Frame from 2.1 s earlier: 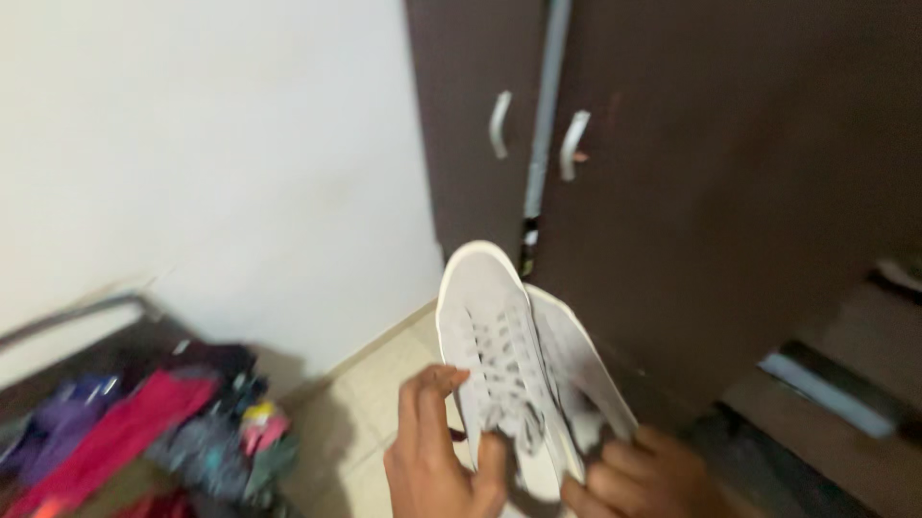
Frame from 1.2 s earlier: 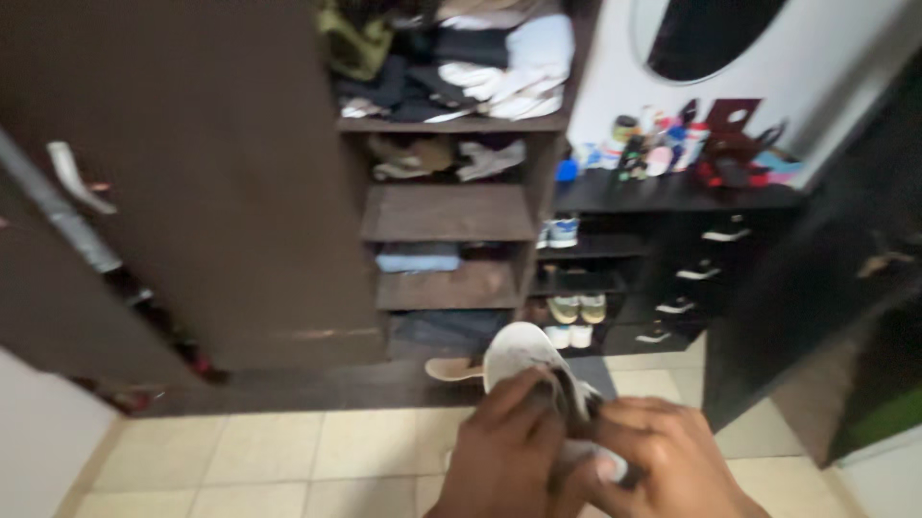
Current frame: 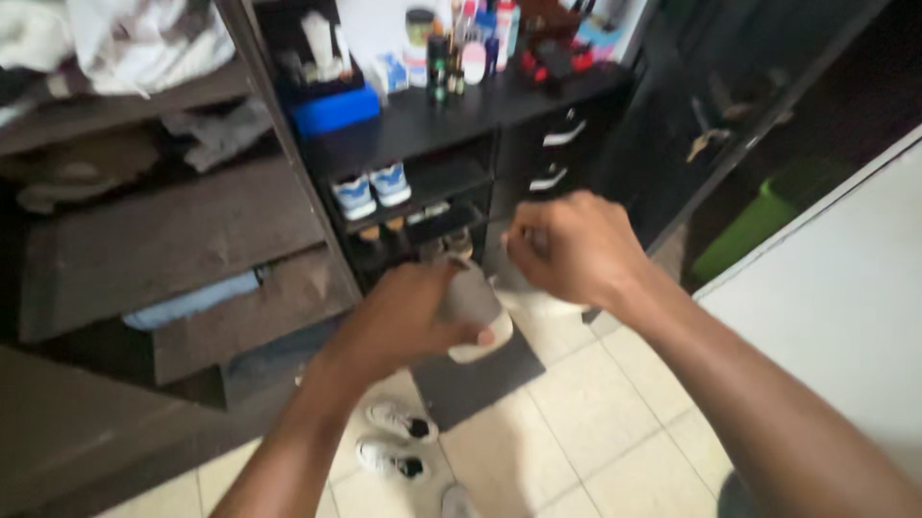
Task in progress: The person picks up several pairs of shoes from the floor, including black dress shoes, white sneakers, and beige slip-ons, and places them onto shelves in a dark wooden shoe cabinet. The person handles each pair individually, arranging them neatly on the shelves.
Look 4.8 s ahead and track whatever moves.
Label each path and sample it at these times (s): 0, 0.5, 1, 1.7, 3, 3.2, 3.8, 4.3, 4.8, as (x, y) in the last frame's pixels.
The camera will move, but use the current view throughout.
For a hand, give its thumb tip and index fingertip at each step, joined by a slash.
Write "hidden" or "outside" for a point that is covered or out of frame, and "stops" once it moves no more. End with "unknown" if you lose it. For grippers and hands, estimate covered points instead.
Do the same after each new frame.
light grey lace-up sneaker: (473, 309) (431, 253) (432, 232) (430, 243) (428, 158) (423, 163) (408, 178) (407, 185) (401, 195)
light grey lace-up sneaker: (524, 288) (459, 182) (470, 135) (449, 145) (464, 57) (461, 54) (436, 98) (431, 118) (427, 123)
left hand: (493, 338)/(463, 278) (453, 280)/(436, 245) (464, 266)/(453, 236) (471, 267)/(449, 242) (459, 183)/(442, 163) (452, 189)/(442, 168) (421, 185)/(418, 167) (415, 194)/(412, 178) (403, 197)/(402, 198)
right hand: (511, 241)/(521, 240) (479, 258)/(464, 205) (495, 241)/(477, 219) (484, 241)/(458, 220) (480, 159)/(467, 143) (474, 160)/(466, 144) (449, 171)/(432, 154) (429, 177)/(423, 167) (436, 186)/(421, 165)

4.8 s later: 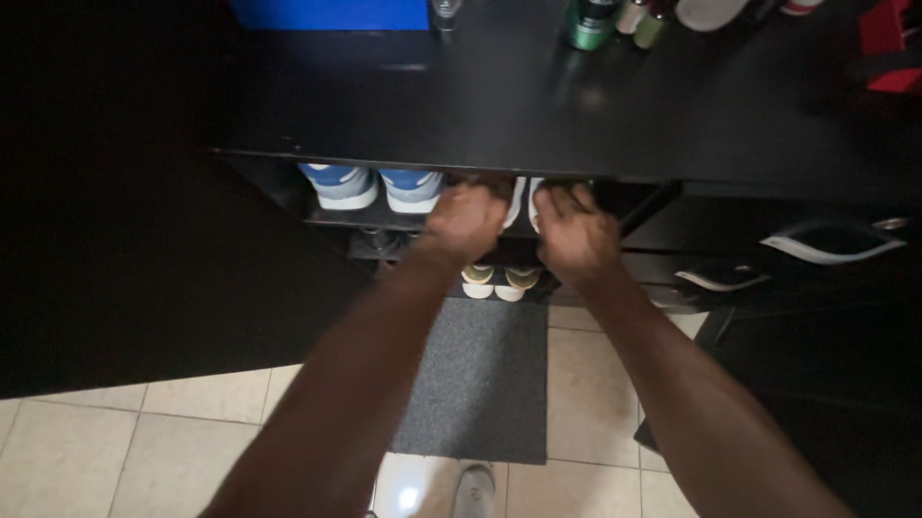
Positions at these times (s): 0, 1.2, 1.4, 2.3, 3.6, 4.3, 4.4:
light grey lace-up sneaker: (501, 194) (517, 165) stops
light grey lace-up sneaker: (555, 194) (581, 174) stops
left hand: (489, 219)/(490, 214) (421, 359)/(428, 295) (379, 418)/(381, 351) outside outside outside outside
right hand: (545, 239)/(541, 195) (459, 350)/(448, 311) (409, 399)/(389, 364) outside outside outside outside

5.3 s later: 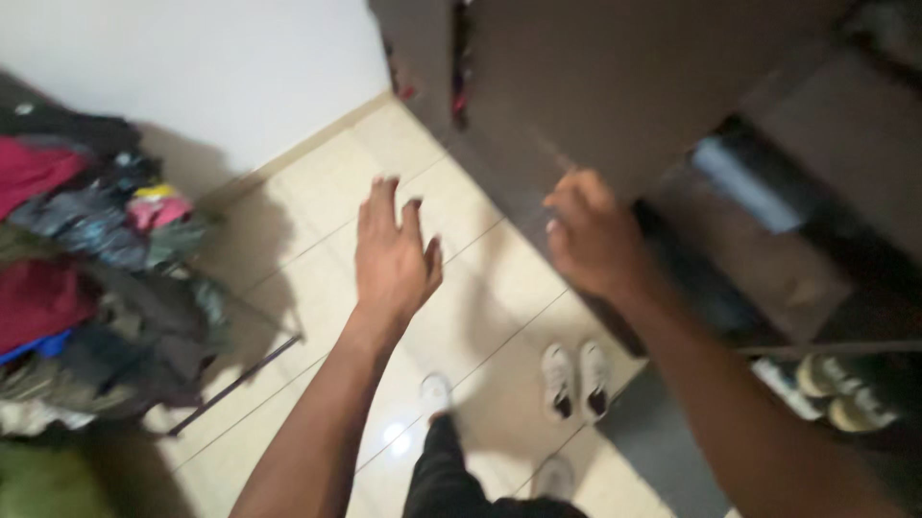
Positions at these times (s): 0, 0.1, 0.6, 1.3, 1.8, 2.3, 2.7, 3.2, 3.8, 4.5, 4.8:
left hand: (433, 237)/(414, 196) (416, 230)/(398, 188) (415, 205)/(402, 167) (584, 177)/(590, 125) (713, 178)/(743, 120) (724, 175)/(758, 113) (670, 170)/(678, 114) (544, 199)/(549, 158) (567, 281)/(568, 236) (580, 302)/(585, 292) (577, 318)/(578, 300)
right hand: (556, 226)/(553, 201) (532, 213)/(531, 191) (484, 219)/(481, 197) (616, 197)/(616, 167) (717, 185)/(741, 149) (733, 188)/(750, 143) (688, 182)/(692, 142) (552, 206)/(560, 171) (562, 297)/(572, 276) (575, 305)/(585, 291) (602, 318)/(608, 306)

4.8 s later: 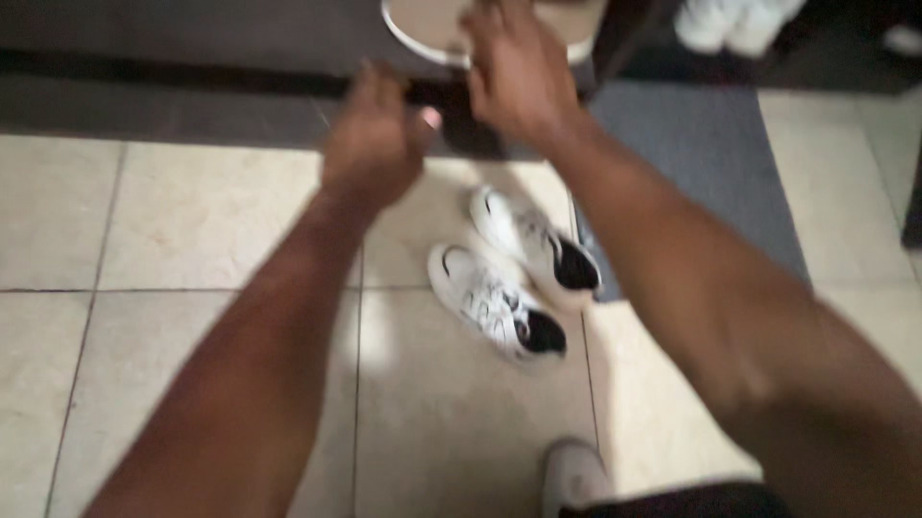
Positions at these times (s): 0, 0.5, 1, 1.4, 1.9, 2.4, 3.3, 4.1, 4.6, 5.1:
beige slip-on shoe: (454, 29) (509, 45) (495, 57) (486, 101) (358, 256) (329, 324) (340, 322) (332, 347) stops
beige slip-on shoe: outside outside outside (475, 6) (351, 171) (297, 270) (287, 292) (300, 302) (311, 291) (306, 294)
left hand: (432, 123)/(396, 88) (396, 152)/(352, 110) (394, 135)/(350, 70) (341, 79)/(273, 18) (242, 60)/(163, 15) (138, 77)/(39, 49) (244, 294)/(223, 265) (267, 326)/(234, 296) (279, 332)/(249, 301) (282, 327)/(259, 291)
right hand: (478, 73)/(468, 24) (552, 50)/(562, 2) (523, 42)/outside (550, 75)/(529, 36) (402, 202)/(381, 188) (357, 289)/(332, 277) (347, 284)/(345, 272) (366, 323)/(364, 297) (371, 284)/(363, 275) (372, 280)/(366, 275)

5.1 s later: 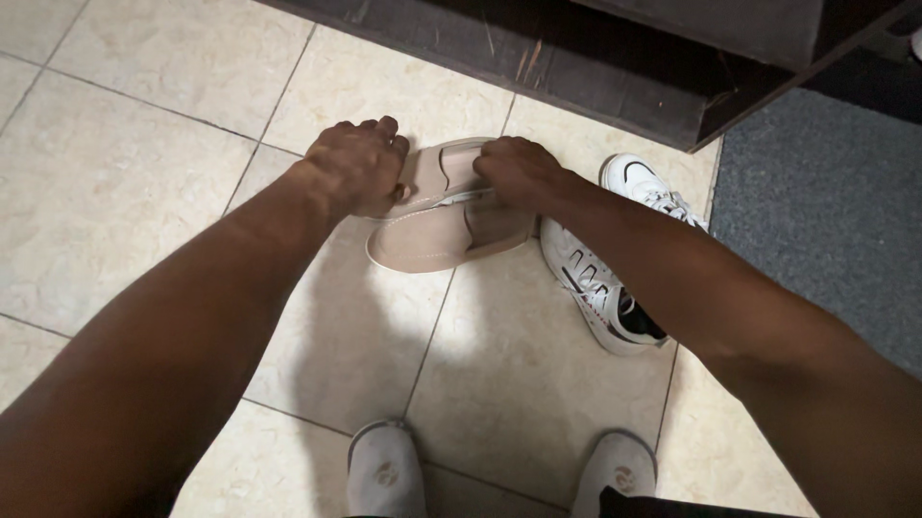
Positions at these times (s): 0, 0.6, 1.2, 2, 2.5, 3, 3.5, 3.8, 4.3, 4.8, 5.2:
beige slip-on shoe: (436, 173) (437, 168) (460, 162) (508, 175) (490, 188) (502, 196) (478, 195) (449, 191) (450, 169) (433, 141) (444, 163)
left hand: (409, 196)/(394, 154) (401, 188)/(392, 144) (386, 164)/(410, 87) (422, 150)/(422, 121) (430, 117)/(427, 124) (435, 127)/(435, 131) (412, 133)/(427, 127) (387, 127)/(403, 119) (367, 157)/(392, 137) (363, 168)/(370, 162) (379, 187)/(372, 161)
right hand: (495, 184)/(490, 178) (499, 179)/(484, 168) (507, 144)/(493, 141) (578, 122)/(566, 125) (527, 153)/(512, 175) (522, 167)/(517, 188) (506, 157)/(496, 171) (480, 155)/(476, 162) (478, 156)/(498, 160) (447, 152)/(457, 138) (471, 177)/(461, 166)

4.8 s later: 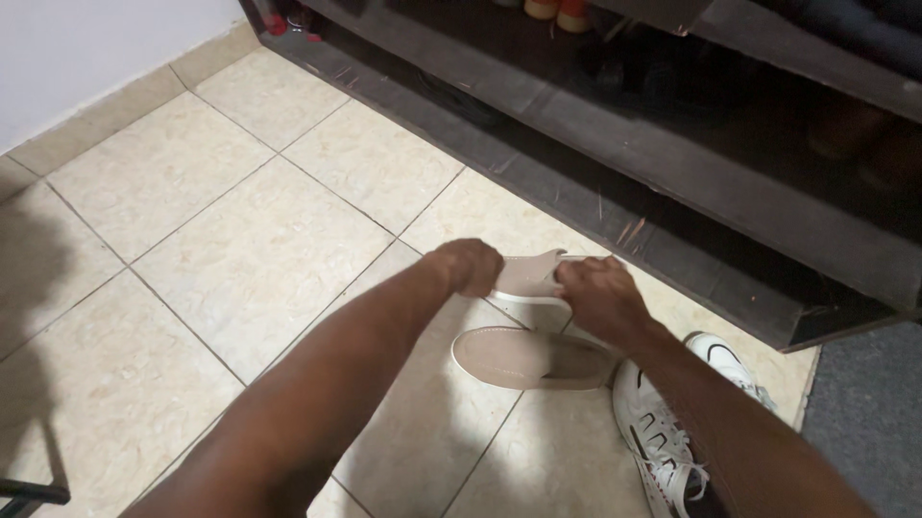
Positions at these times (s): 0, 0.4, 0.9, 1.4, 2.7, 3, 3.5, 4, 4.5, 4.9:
beige slip-on shoe: (533, 279) (535, 297) (522, 302) (506, 288) stops
brown leather dress shoe: (844, 132) (844, 132) (844, 132) (844, 132) (803, 139) (837, 135) (807, 166) (654, 194) (633, 195) (723, 178)
brown leather dress shoe: (896, 161) (896, 161) (896, 161) (896, 161) (853, 153) (900, 143) (898, 220) (821, 208) (768, 232) (852, 231)
left hand: (481, 285)/(486, 281) (486, 302)/(486, 281) (484, 292)/(484, 281) (527, 249)/(542, 230) (688, 162)/(715, 123) (723, 178)/(748, 128) (810, 295)/(837, 230) (713, 316)/(717, 286) (681, 325)/(683, 298) (722, 317)/(749, 292)
right hand: (552, 291)/(563, 283) (560, 317)/(553, 305) (543, 320)/(541, 307) (612, 285)/(601, 273) (831, 105)/(860, 74) (865, 177)/(875, 161) (835, 330)/(833, 298) (811, 369)/(796, 293) (784, 390)/(780, 343) (841, 383)/(845, 330)

